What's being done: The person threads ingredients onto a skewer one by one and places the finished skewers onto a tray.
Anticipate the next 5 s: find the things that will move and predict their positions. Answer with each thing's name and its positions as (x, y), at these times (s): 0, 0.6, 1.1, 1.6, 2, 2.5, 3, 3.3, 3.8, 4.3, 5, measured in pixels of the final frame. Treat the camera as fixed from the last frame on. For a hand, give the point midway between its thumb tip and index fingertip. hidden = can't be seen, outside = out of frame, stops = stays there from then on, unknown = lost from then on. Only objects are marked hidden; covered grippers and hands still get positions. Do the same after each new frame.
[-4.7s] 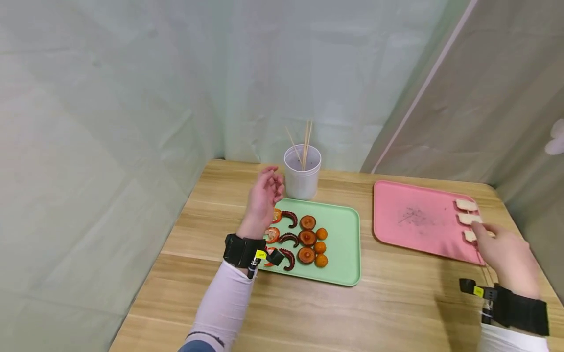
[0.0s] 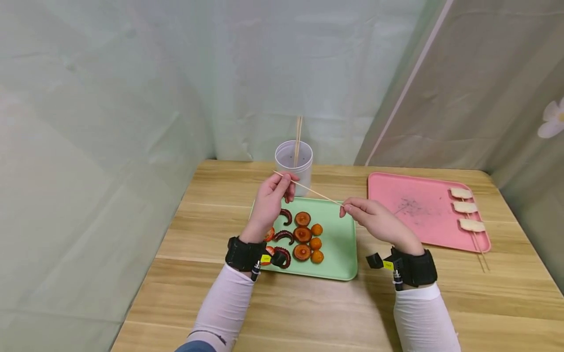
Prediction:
bamboo skewer: (310, 190) (331, 174) (342, 168) (342, 170) (342, 169) (343, 169) (342, 170) (343, 177) (342, 191) (332, 207) (331, 207)
orange food ball: (316, 256) (316, 256) (316, 256) (319, 256) (319, 256) (322, 253) (304, 200) (299, 194) (296, 190) (293, 184) (295, 182)
left hand: (284, 178) (307, 209) (313, 235) (312, 259) (310, 262) (316, 258) (299, 203) (294, 194) (290, 186) stops
right hand: (334, 212) (349, 203) (362, 201) (363, 201) (364, 201) (364, 202) (359, 204) (359, 212) (363, 222) (358, 231) (354, 233)

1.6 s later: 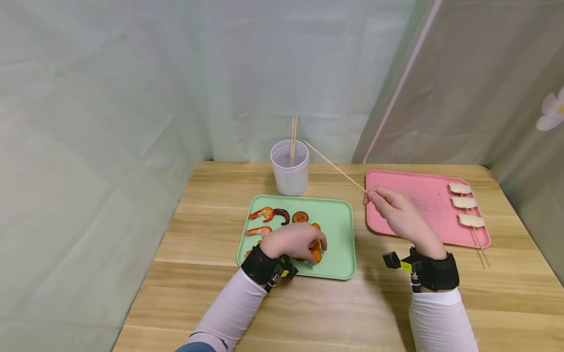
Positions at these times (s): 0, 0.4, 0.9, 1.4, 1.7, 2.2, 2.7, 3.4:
bamboo skewer: (337, 168) (337, 167) (338, 167) (337, 169) (338, 176) (337, 190) (327, 206) (327, 206)
orange food ball: (316, 255) (316, 256) (319, 253) (299, 200) (294, 194) (290, 190) (288, 184) (289, 181)
left hand: (310, 259) (308, 262) (313, 258) (295, 203) (289, 194) (285, 186) (282, 180) (286, 182)
right hand: (358, 200) (359, 200) (359, 200) (354, 202) (355, 210) (358, 220) (354, 229) (350, 232)

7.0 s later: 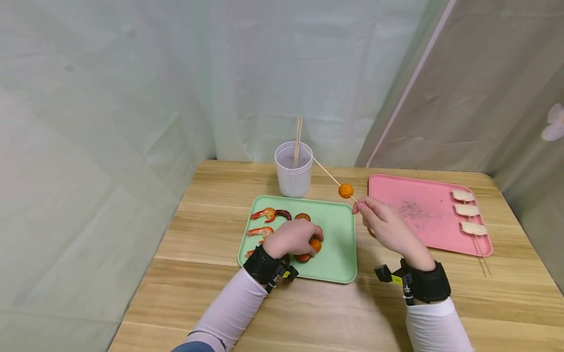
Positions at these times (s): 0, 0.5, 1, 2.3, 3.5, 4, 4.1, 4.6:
bamboo skewer: (335, 179) (335, 180) (336, 180) (328, 200) (326, 204) (318, 201) (316, 200) (307, 200)
orange food ball: (345, 191) (346, 191) (348, 190) (347, 209) (341, 212) (333, 209) (331, 209) (321, 209)
orange food ball: (316, 244) (316, 246) (310, 222) (287, 178) (291, 182) (284, 177) (284, 179) (278, 178)
left hand: (309, 249) (310, 251) (304, 226) (279, 179) (285, 185) (279, 178) (277, 176) (271, 174)
right hand: (346, 210) (348, 210) (350, 210) (356, 226) (348, 228) (338, 227) (336, 227) (324, 226)

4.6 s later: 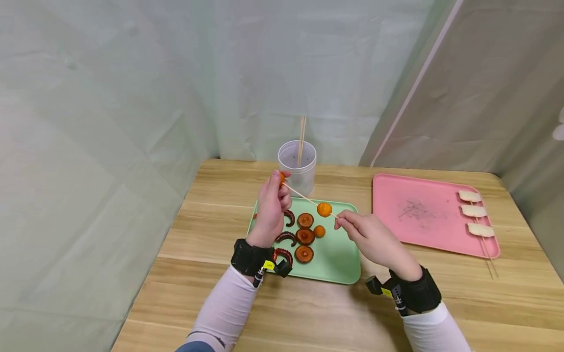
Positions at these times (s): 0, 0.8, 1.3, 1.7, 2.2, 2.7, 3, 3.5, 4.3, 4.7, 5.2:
bamboo skewer: (310, 200) (301, 193) (303, 192) (305, 190) (321, 180) (334, 177) (335, 177) (332, 179) stops
orange food ball: (324, 209) (314, 208) (316, 206) (321, 204) (337, 195) (347, 190) stops
orange food ball: (281, 178) (299, 189) (301, 187) (303, 188) (319, 177) (330, 171) (331, 171) (327, 174) stops
orange food ball: (319, 232) (319, 232) (319, 232) (319, 232) (319, 232) (319, 232) (319, 232) (320, 231) (321, 221) (314, 208) (306, 194)
left hand: (274, 174) (292, 185) (298, 186) (300, 183) (305, 193) (317, 215) (316, 225) (315, 233) (315, 224) (308, 210) (300, 192)
right hand: (328, 226) (316, 228) (317, 226) (322, 223) (338, 215) (347, 210) stops

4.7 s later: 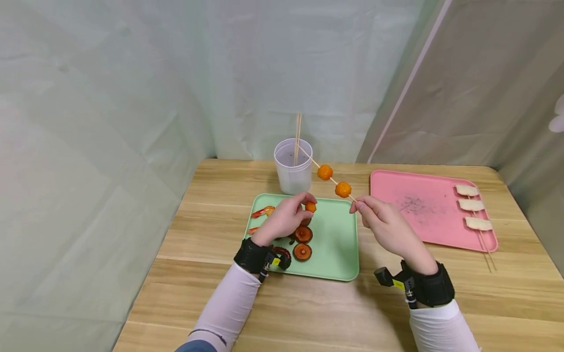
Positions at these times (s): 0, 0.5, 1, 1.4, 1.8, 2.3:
bamboo skewer: (330, 177) (328, 178) (327, 185) (325, 192) (322, 196) (321, 198)
orange food ball: (343, 190) (342, 191) (344, 196) (343, 201) (340, 205) (339, 208)
orange food ball: (325, 172) (324, 174) (323, 182) (320, 190) (318, 194) (317, 197)
orange food ball: (310, 206) (303, 192) (288, 180) (284, 178) stops
left hand: (305, 208) (297, 191) (284, 180) (277, 176) (274, 173) (278, 176)
right hand: (345, 208) (345, 209) (350, 213) (351, 217) (349, 220) (347, 224)

